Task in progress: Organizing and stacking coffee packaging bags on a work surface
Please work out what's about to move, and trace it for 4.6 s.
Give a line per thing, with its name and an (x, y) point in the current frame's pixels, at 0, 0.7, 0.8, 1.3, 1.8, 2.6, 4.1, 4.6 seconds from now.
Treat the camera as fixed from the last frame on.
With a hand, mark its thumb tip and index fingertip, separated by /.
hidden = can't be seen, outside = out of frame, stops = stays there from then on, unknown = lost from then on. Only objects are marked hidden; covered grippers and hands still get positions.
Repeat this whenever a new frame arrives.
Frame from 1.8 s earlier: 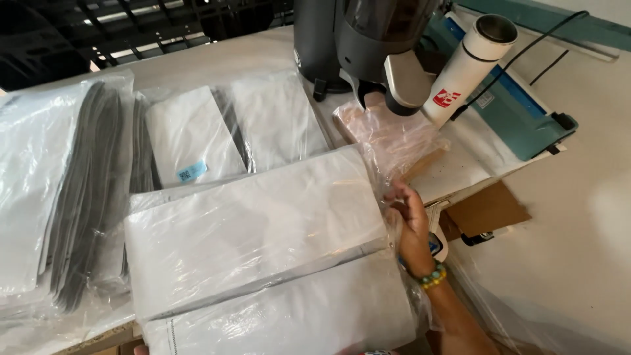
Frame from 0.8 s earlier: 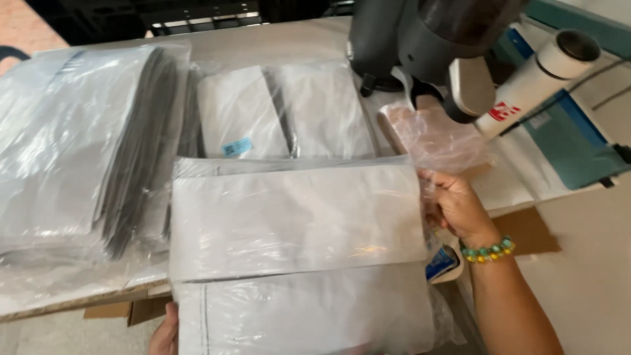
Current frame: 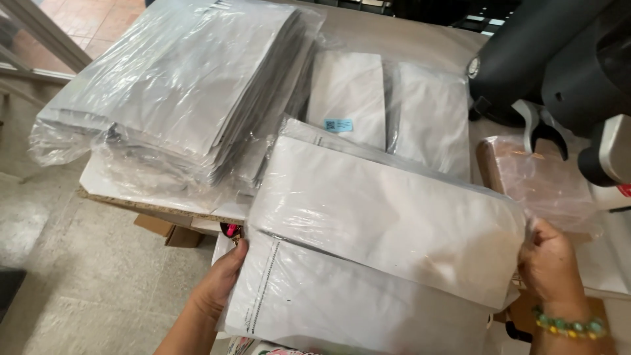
plastic-wrapped pack of white coffee bags: (375, 258) (377, 255) (379, 256) (384, 251) (389, 255) (357, 261) (434, 174) (439, 146)
left hand: (245, 241)/(276, 245) (242, 236)/(269, 246) (243, 237)/(271, 248) (272, 264)/(283, 239) (282, 269)/(295, 248) (252, 233)/(239, 231) (291, 186)/(288, 151) (322, 155)/(322, 138)
right hand: (498, 237)/(502, 223) (496, 256)/(492, 245) (500, 251)/(492, 241) (538, 241)/(520, 252) (537, 262)/(532, 255) (499, 318)/(517, 281) (629, 257)/outside (526, 214)/(562, 189)

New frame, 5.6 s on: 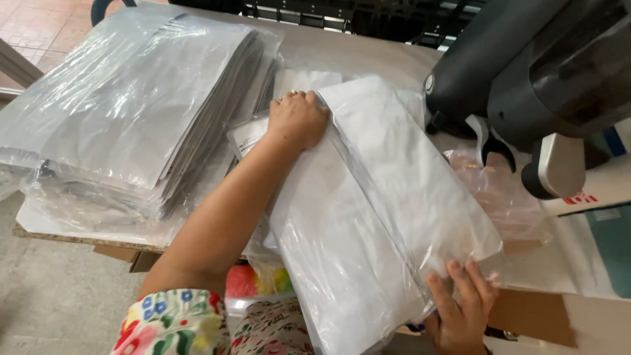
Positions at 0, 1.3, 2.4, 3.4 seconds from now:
plastic-wrapped pack of white coffee bags: (367, 207) (352, 182) (347, 181) (349, 191)
left hand: (325, 106)/(311, 102) (331, 291)/(349, 268) (347, 290)/(345, 279) (359, 292)/(362, 287)
right hand: (431, 303)/(433, 277) (377, 290)/(384, 285) (361, 291)/(361, 305) (393, 286)/(405, 277)

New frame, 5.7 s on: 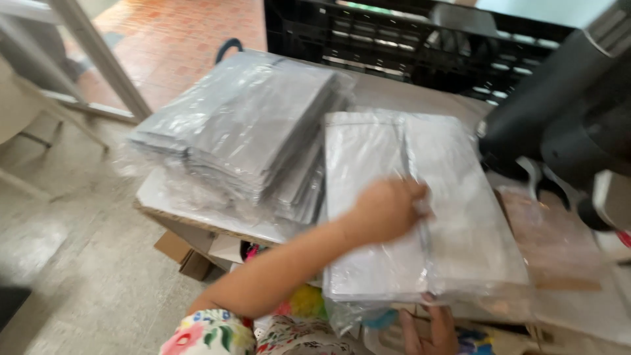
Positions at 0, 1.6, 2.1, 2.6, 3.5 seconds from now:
plastic-wrapped pack of white coffee bags: (416, 209) (417, 233) (408, 221) (416, 228) (412, 225)
left hand: (428, 214)/(418, 204) (381, 129)/(381, 136) (370, 120)/(364, 128) (380, 124)/(378, 133) (383, 127)/(383, 133)
right hand: (403, 314)/(421, 295) (434, 337)/(437, 336) (425, 305)/(415, 287) (435, 331)/(431, 308) (428, 340)/(448, 334)

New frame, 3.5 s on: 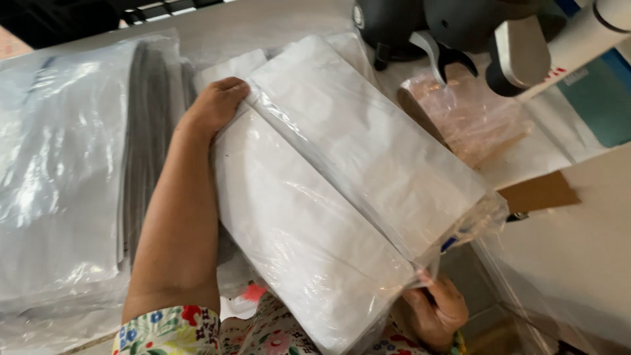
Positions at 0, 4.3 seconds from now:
left hand: (246, 88)/(253, 92) (272, 66)/(249, 85)
right hand: (409, 289)/(423, 275) (420, 248)/(457, 270)

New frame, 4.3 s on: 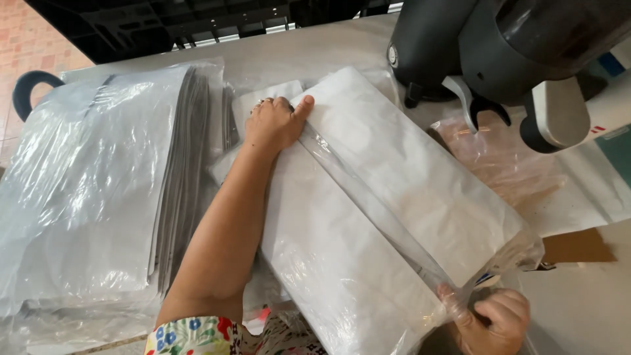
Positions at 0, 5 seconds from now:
plastic-wrapped pack of white coffee bags: (373, 212) (386, 209)
left hand: (309, 97)/(284, 110) (290, 113)/(287, 128)
right hand: (440, 289)/(477, 318) (458, 288)/(459, 277)

